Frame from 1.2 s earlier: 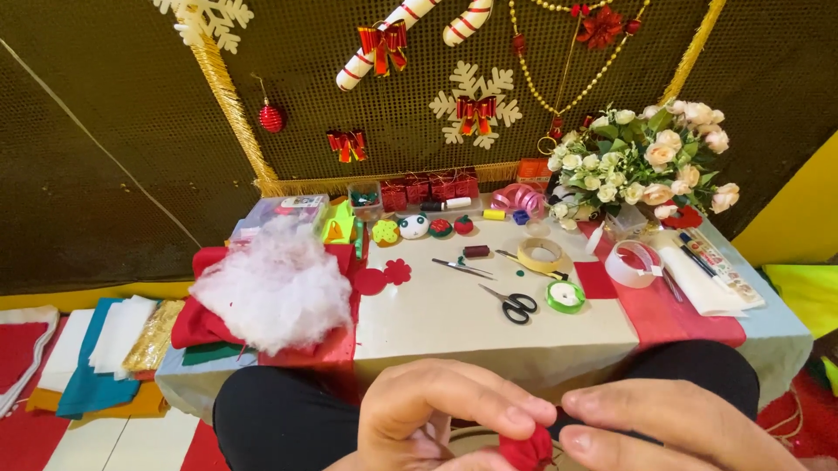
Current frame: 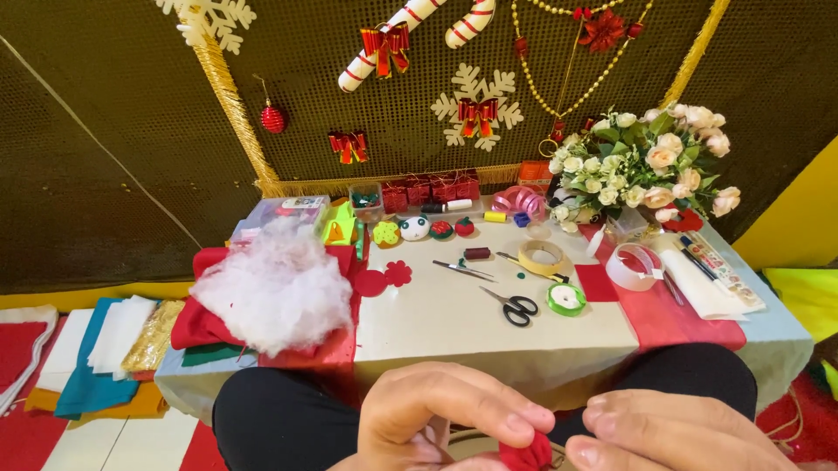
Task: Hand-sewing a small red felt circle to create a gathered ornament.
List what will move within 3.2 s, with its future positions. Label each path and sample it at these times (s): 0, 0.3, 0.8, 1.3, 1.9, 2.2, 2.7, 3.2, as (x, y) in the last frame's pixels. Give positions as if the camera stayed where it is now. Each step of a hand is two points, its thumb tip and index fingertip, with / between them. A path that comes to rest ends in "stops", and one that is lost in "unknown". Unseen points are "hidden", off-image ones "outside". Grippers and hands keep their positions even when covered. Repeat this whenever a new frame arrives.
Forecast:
small gathered red felt ball: (526, 453) (526, 452) (525, 451) (522, 449) (524, 445) (524, 445) (527, 420) (524, 404)
sewing needle with dark red thread: hidden hidden (555, 446) (552, 445) (558, 413) (570, 414) (592, 416) (616, 418)
left hand: (516, 462)/(524, 428) (516, 459)/(522, 427) (513, 466)/(526, 427) (514, 463)/(523, 422) (508, 456)/(527, 418) (508, 454)/(527, 414) (530, 420)/(535, 396) (529, 423)/(529, 382)
right hand: outside/(569, 440) outside/(564, 443) outside/(562, 445) outside/(565, 438) outside/(560, 429) (574, 453)/(565, 408) (555, 451)/(528, 442) outside/(833, 423)

